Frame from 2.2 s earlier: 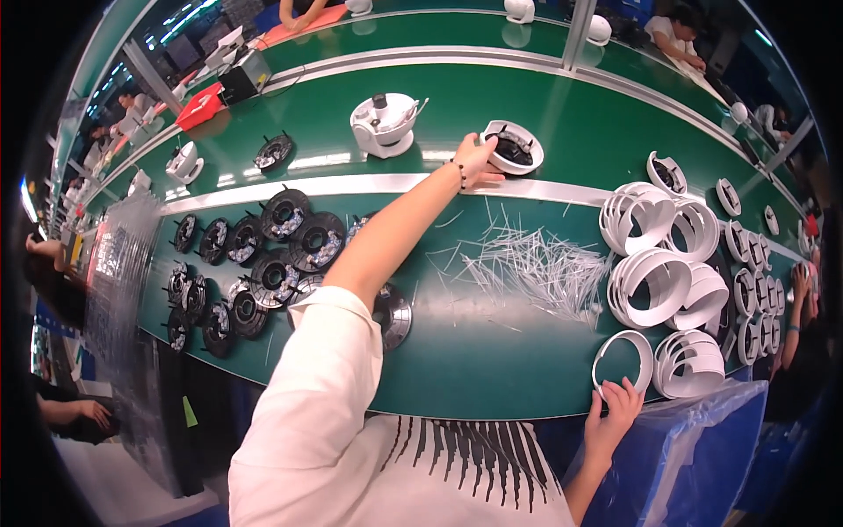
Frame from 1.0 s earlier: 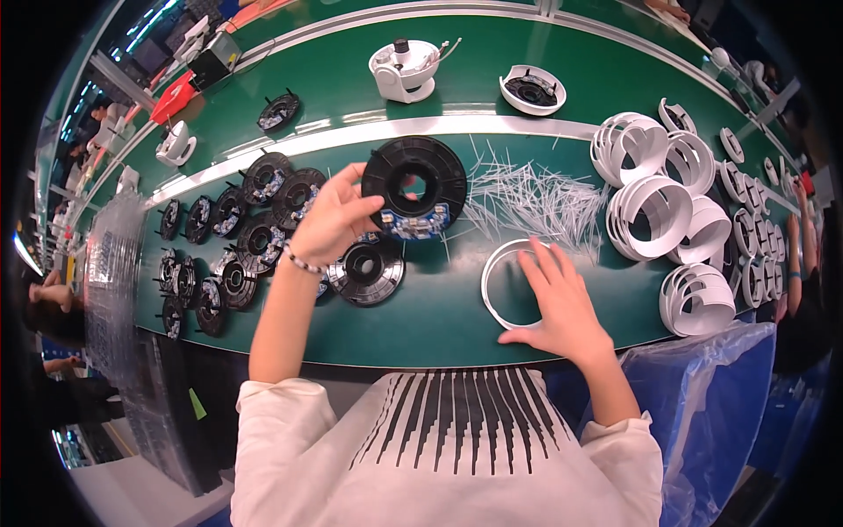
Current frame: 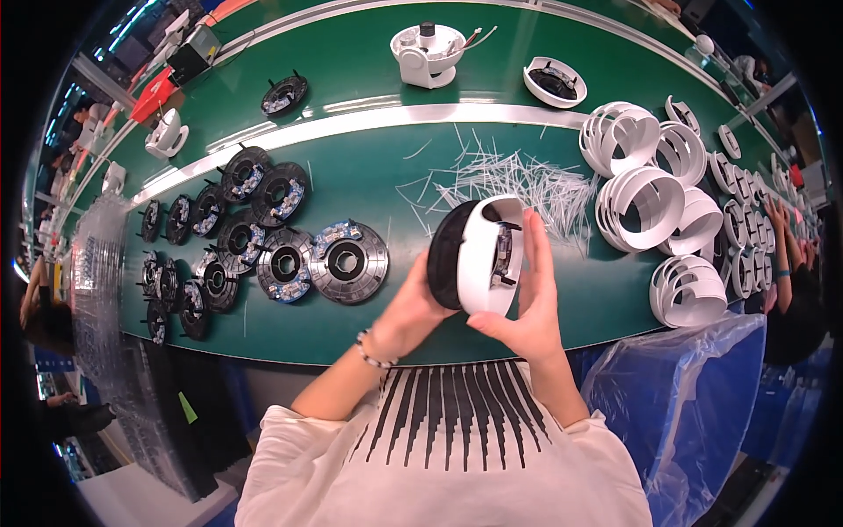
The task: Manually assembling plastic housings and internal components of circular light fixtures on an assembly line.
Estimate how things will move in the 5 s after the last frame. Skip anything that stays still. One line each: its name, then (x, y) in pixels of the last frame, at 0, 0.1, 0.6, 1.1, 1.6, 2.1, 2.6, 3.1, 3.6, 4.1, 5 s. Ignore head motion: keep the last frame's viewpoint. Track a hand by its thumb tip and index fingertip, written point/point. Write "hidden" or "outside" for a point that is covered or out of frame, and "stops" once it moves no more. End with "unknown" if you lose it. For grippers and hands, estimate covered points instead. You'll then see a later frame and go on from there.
white plastic housing ring: (491, 257) (472, 268) (456, 295) (456, 288) (454, 295) (466, 286) (456, 289) (531, 159) (534, 52) (554, 54) (554, 54)
black disc with circuit board: (458, 256) (453, 268) (451, 291) (457, 284) (458, 291) (469, 283) (462, 313) (533, 155) (523, 54) (554, 54) (554, 54)
white plastic housing ring: hidden hidden hidden hidden hidden hidden hidden (651, 208) (651, 208) (677, 210) (506, 293)
black disc with circuit board: (285, 95) (285, 95) (285, 95) (285, 95) (285, 95) (285, 95) (285, 95) (285, 95) (285, 95) (443, 59) (340, 193)
left hand: (430, 302)/(451, 232) (384, 250)/(453, 237) (407, 243)/(459, 247) (415, 250)/(464, 231) (376, 242)/(468, 245) (434, 260)/(480, 233) (409, 247)/(457, 265) (422, 131)/(444, 132) (457, 57)/(443, 68) (416, 57)/(399, 39) (308, 194)/(313, 173)
right hand: (469, 321)/(533, 213) (449, 333)/(523, 220) (466, 363)/(483, 222) (431, 345)/(509, 234) (446, 354)/(491, 228) (450, 337)/(511, 233) (475, 312)/(493, 270) (541, 306)/(589, 249) (627, 268)/(652, 240) (695, 217)/(699, 196) (531, 321)/(574, 275)

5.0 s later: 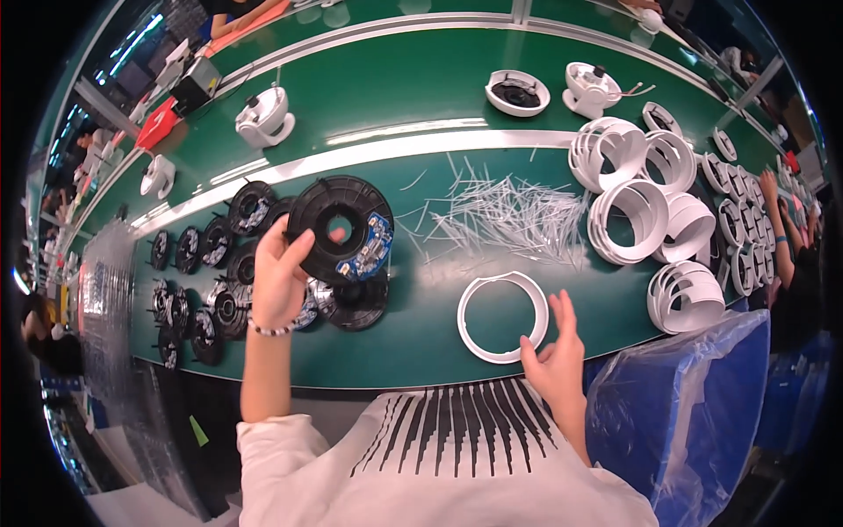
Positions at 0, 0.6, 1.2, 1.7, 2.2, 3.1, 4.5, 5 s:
white plastic housing ring: (502, 316) (498, 316) (465, 295) (443, 306) (452, 300) (449, 286) (457, 286) (473, 298)
black disc with circuit board: (340, 231) (395, 265) (448, 292) (434, 302) (437, 296) (449, 281) (454, 281) (467, 320)
left hand: (310, 233)/(314, 213) (386, 295)/(363, 260) (401, 330)/(447, 273) (388, 269)/(437, 255) (390, 261)/(439, 249) (381, 245)/(448, 231) (407, 245)/(471, 250) (396, 307)/(421, 262)
right hand: (527, 341)/(566, 294) (479, 352)/(521, 274) (439, 351)/(517, 239) (423, 365)/(483, 251) (446, 366)/(479, 240) (441, 351)/(471, 222) (478, 311)/(477, 289) (495, 329)/(514, 285)

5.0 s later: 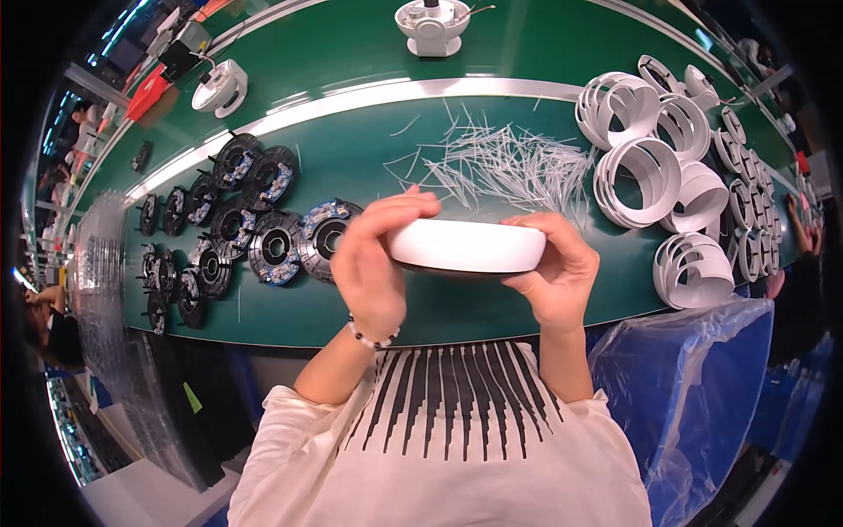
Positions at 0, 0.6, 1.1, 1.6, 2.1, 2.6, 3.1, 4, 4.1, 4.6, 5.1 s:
white plastic housing ring: (466, 245) (468, 242) (451, 231) (454, 235) (459, 252) (466, 260) (468, 253) (489, 290) (486, 284) (471, 251) (434, 210)
black disc with circuit board: (461, 271) (467, 272) (454, 263) (452, 240) (460, 243) (463, 251) (464, 245) (494, 280) (493, 274) (465, 246) (435, 214)
left hand: (372, 250)/(406, 199) (468, 278)/(429, 210) (430, 255)/(406, 198) (323, 207)/(434, 187) (418, 237)/(437, 183) (411, 216)/(446, 208) (416, 217)/(448, 200) (462, 338)/(466, 263) (457, 338)/(458, 257) (416, 273)/(417, 215) (371, 183)/(424, 183)
right hand: (491, 282)/(514, 232) (494, 274)/(522, 217) (485, 270)/(507, 210) (480, 288)/(472, 285) (525, 211)/(505, 197) (526, 204)/(515, 225) (528, 201)/(508, 206) (581, 224)/(522, 242) (589, 215)/(521, 234) (572, 217)/(513, 208) (556, 257)/(562, 201)

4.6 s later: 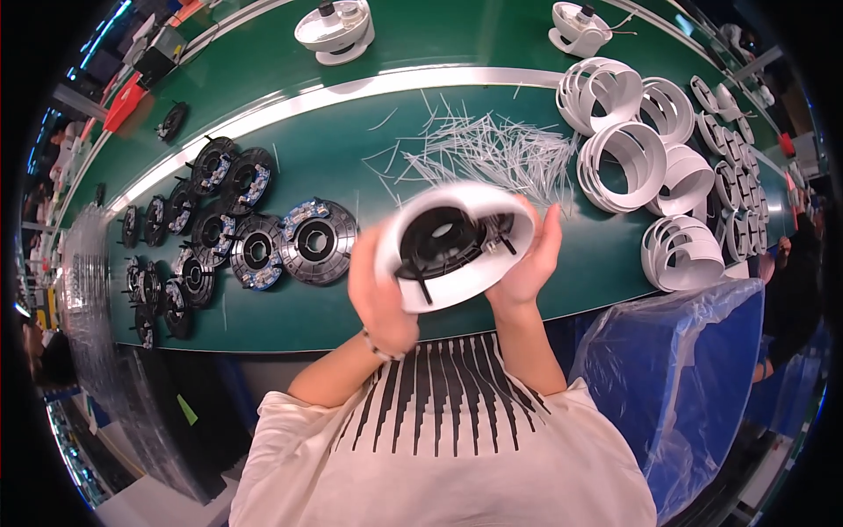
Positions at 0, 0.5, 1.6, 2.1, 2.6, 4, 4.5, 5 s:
white plastic housing ring: (456, 246) (412, 207) (446, 248) (434, 206) (439, 215) (465, 272) (447, 251) (435, 103)
black disc with circuit board: (449, 241) (413, 211) (448, 282) (431, 231) (441, 223) (468, 275) (448, 244) (433, 101)
left hand: (402, 273)/(399, 213) (349, 181)/(404, 179) (442, 281)/(407, 217) (363, 193)/(378, 171) (385, 201)/(392, 179) (458, 309)/(446, 246) (395, 187)/(430, 199) (385, 74)/(416, 93)
right hand: (558, 206)/(497, 199) (544, 250)/(547, 191) (452, 279)/(477, 214) (486, 251)/(486, 195) (499, 212)/(486, 186) (516, 284)/(493, 240) (501, 211)/(498, 210) (600, 203)/(615, 187)

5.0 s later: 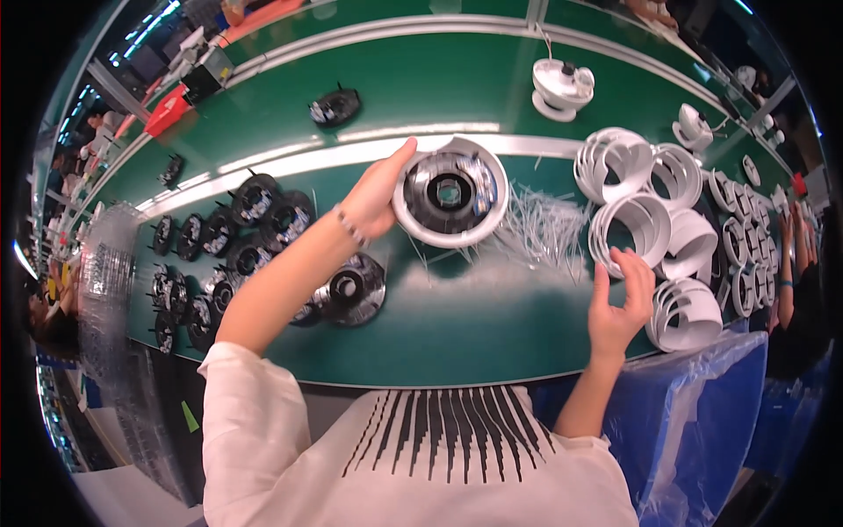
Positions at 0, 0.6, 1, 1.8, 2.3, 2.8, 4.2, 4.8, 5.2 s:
white plastic housing ring: (450, 194) (429, 103) (630, 110) stops
black disc with circuit board: (449, 191) (427, 105) (624, 109) stops
white plastic housing ring: (632, 233) (629, 233) (628, 236) (525, 325) (507, 314) (491, 272) (418, 305) (419, 300) (426, 296)
black disc with circuit board: (336, 107) (336, 107) (363, 93) (299, 192) (287, 231) (408, 258) (417, 302) (415, 300) (422, 298)
left hand: (413, 139)/(441, 158) (416, 70)/(406, 74) (367, 95)/(350, 86) (363, 148)/(372, 137) (296, 248)/(291, 205) (421, 300)/(394, 247) (340, 290)/(425, 262) (380, 297)/(425, 262) (387, 292)/(434, 257)
right hand: (602, 267)/(617, 251) (612, 278)/(627, 255) (633, 280)/(633, 270) (519, 337)/(522, 333) (503, 367)/(503, 265) (474, 319)/(536, 233) (401, 358)/(466, 251) (404, 344)/(455, 243) (403, 345)/(465, 246)

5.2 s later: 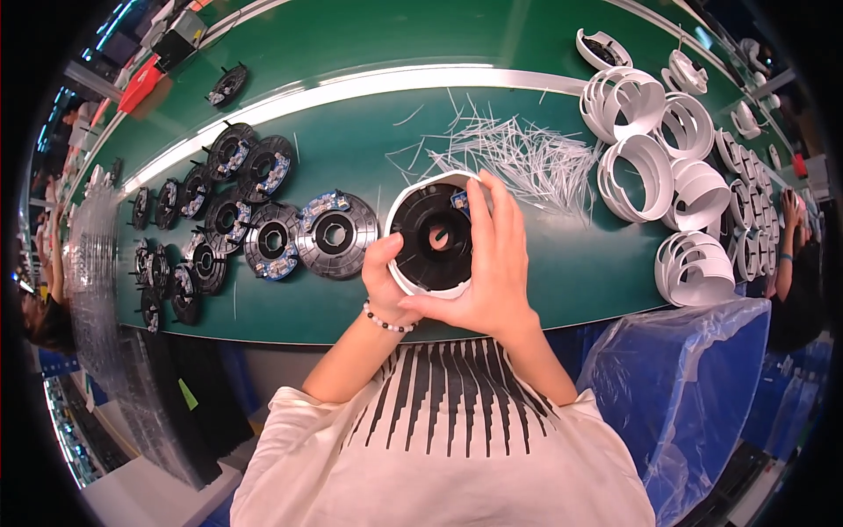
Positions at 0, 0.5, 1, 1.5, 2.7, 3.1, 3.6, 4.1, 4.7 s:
white plastic housing ring: (437, 236) (443, 223) (466, 225) (467, 97) (557, 29) stops
black disc with circuit board: (437, 236) (443, 224) (464, 222) (464, 96) (557, 30) stops
white plastic housing ring: hidden hidden (640, 178) (640, 178) (553, 269) (563, 263) (551, 264) (518, 232) (442, 250)
black disc with circuit board: (229, 86) (229, 86) (229, 86) (229, 86) hidden (297, 73) (307, 68) (393, 203) (415, 251)
left hand: (389, 234)/(441, 195) (396, 198)/(443, 183) (407, 170)/(459, 191) (422, 72)/(436, 90) (316, 40)/(303, 22) (315, 55)/(302, 44) (295, 63)/(287, 58) (393, 218)/(372, 181) (358, 205)/(435, 202)
right hand: (408, 294)/(479, 181) (417, 289)/(487, 164) (478, 265)/(495, 221) (614, 216)/(644, 192) (510, 304)/(515, 294) (525, 304)/(578, 233) (521, 305)/(567, 222) (539, 289)/(539, 183) (429, 330)/(496, 197)

